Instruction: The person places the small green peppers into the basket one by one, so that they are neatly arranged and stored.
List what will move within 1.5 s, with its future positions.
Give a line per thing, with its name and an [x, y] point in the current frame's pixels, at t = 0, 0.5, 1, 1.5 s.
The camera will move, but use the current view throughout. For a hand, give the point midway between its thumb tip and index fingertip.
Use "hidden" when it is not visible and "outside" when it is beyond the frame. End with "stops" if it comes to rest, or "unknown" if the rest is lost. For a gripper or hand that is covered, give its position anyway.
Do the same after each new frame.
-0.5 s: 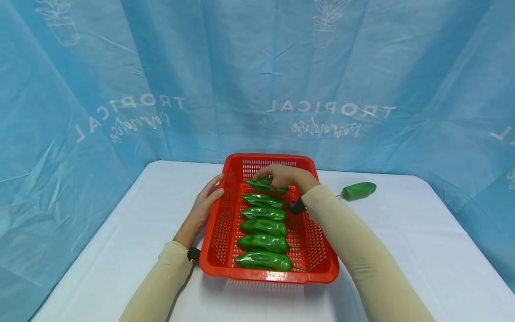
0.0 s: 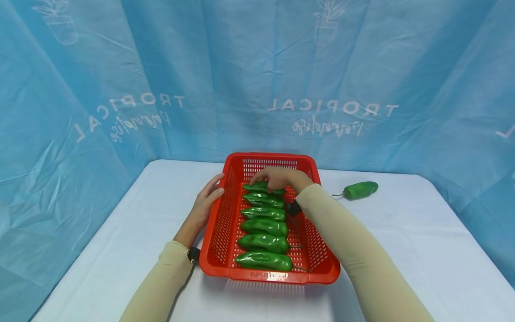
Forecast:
right hand: [261, 189] [260, 191] [260, 191] [279, 177]

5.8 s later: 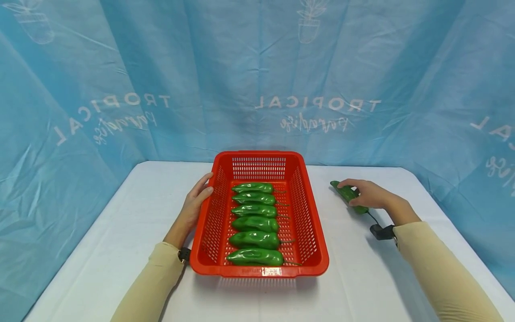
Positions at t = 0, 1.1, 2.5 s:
small green pepper: [351, 197] [351, 188] [310, 168]
right hand: [343, 197] [345, 187] [307, 169]

